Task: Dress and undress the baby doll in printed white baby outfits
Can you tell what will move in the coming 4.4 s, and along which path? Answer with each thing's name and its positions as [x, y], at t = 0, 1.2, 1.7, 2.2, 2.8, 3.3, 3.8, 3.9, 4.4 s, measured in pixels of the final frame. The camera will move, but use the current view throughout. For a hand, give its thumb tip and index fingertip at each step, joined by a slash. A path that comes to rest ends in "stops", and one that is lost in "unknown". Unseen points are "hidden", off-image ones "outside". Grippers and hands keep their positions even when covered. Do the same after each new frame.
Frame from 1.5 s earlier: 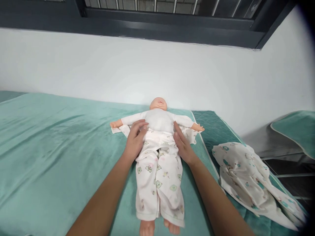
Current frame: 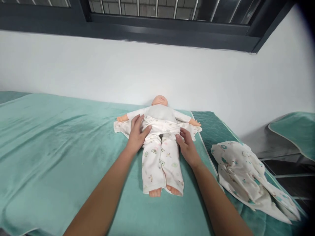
white baby pants with green floral print: [161, 157] [159, 160] [160, 161] [160, 164] [160, 167] [162, 168] [162, 173] [161, 174] [165, 177]
left hand: [150, 127]/[146, 118] [152, 130]/[152, 128] [154, 133]/[151, 141] [153, 132]/[149, 143] [153, 133]/[148, 143] [151, 141]/[144, 152] [150, 148]/[145, 159] [150, 148]/[145, 159] [152, 171]/[148, 179]
right hand: [177, 135]/[179, 128] [162, 145]/[170, 133] [168, 142]/[172, 141] [177, 147]/[174, 146] [174, 156]/[180, 161] [168, 153]/[173, 152] [170, 160]/[175, 162] [171, 166]/[175, 169] [172, 164]/[175, 164]

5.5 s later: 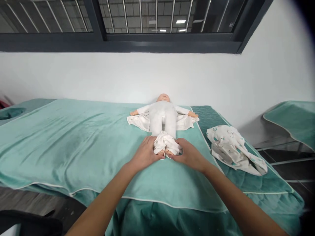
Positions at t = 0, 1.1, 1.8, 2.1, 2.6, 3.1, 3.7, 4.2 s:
baby doll: [163, 115] [163, 115] [163, 115] [163, 115] [163, 115] [160, 115] [126, 109] [107, 112]
white baby pants with green floral print: [166, 144] [171, 155] hidden [145, 176] [139, 152] [138, 141] stops
left hand: [163, 156]/[160, 140] [110, 102]/[109, 102] unknown
right hand: [168, 153]/[172, 147] [217, 157]/[207, 149] unknown

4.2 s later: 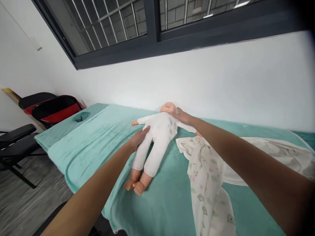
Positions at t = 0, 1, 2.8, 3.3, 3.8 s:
white baby pants with green floral print: [209, 187] hidden outside outside outside
white baby shirt with green floral print: [251, 163] outside outside outside hidden
left hand: [150, 125]/[152, 132] outside outside outside outside

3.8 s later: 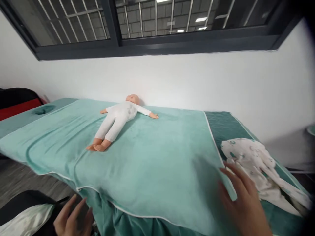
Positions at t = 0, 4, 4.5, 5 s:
white baby shirt with teal print: [249, 163] hidden hidden [182, 150]
white baby pants with teal print: [288, 193] [251, 157] [252, 164] outside
right hand: [218, 183]/[217, 169] [247, 162]/[248, 150] [232, 164]/[231, 145] [187, 135]/[184, 136]

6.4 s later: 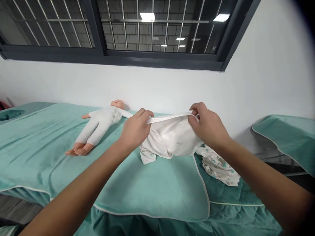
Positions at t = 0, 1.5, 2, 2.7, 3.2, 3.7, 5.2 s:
white baby shirt with teal print: [169, 136] [159, 142] [161, 137] stops
left hand: [146, 122]/[153, 118] [149, 133]/[149, 130] [154, 127]/[151, 119] [154, 126]/[151, 121] [153, 126]/[149, 122] [153, 126]/[150, 124] [153, 126]/[150, 126]
right hand: [191, 117]/[189, 112] [162, 135]/[164, 133] [168, 129]/[168, 123] [163, 129]/[168, 122] [163, 128]/[167, 121] [182, 123]/[183, 123] [174, 135]/[174, 132]

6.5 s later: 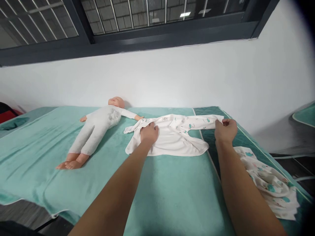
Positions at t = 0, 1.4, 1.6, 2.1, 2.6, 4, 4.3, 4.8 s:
white baby shirt with teal print: [169, 136] [167, 136] [167, 136] [164, 138] [161, 141] [171, 140] stops
left hand: [156, 126]/[154, 124] [156, 126]/[155, 125] [156, 127]/[157, 126] [155, 153]/[152, 157] [136, 145]/[138, 148] [122, 128]/[127, 123] [124, 131]/[129, 126] [140, 146]/[139, 148]
right hand: [216, 121]/[219, 120] [177, 134]/[177, 128] [177, 134]/[176, 130] [177, 145]/[180, 150] [169, 141]/[170, 143] [149, 130]/[151, 127] [148, 130]/[150, 129] [155, 125]/[155, 123]

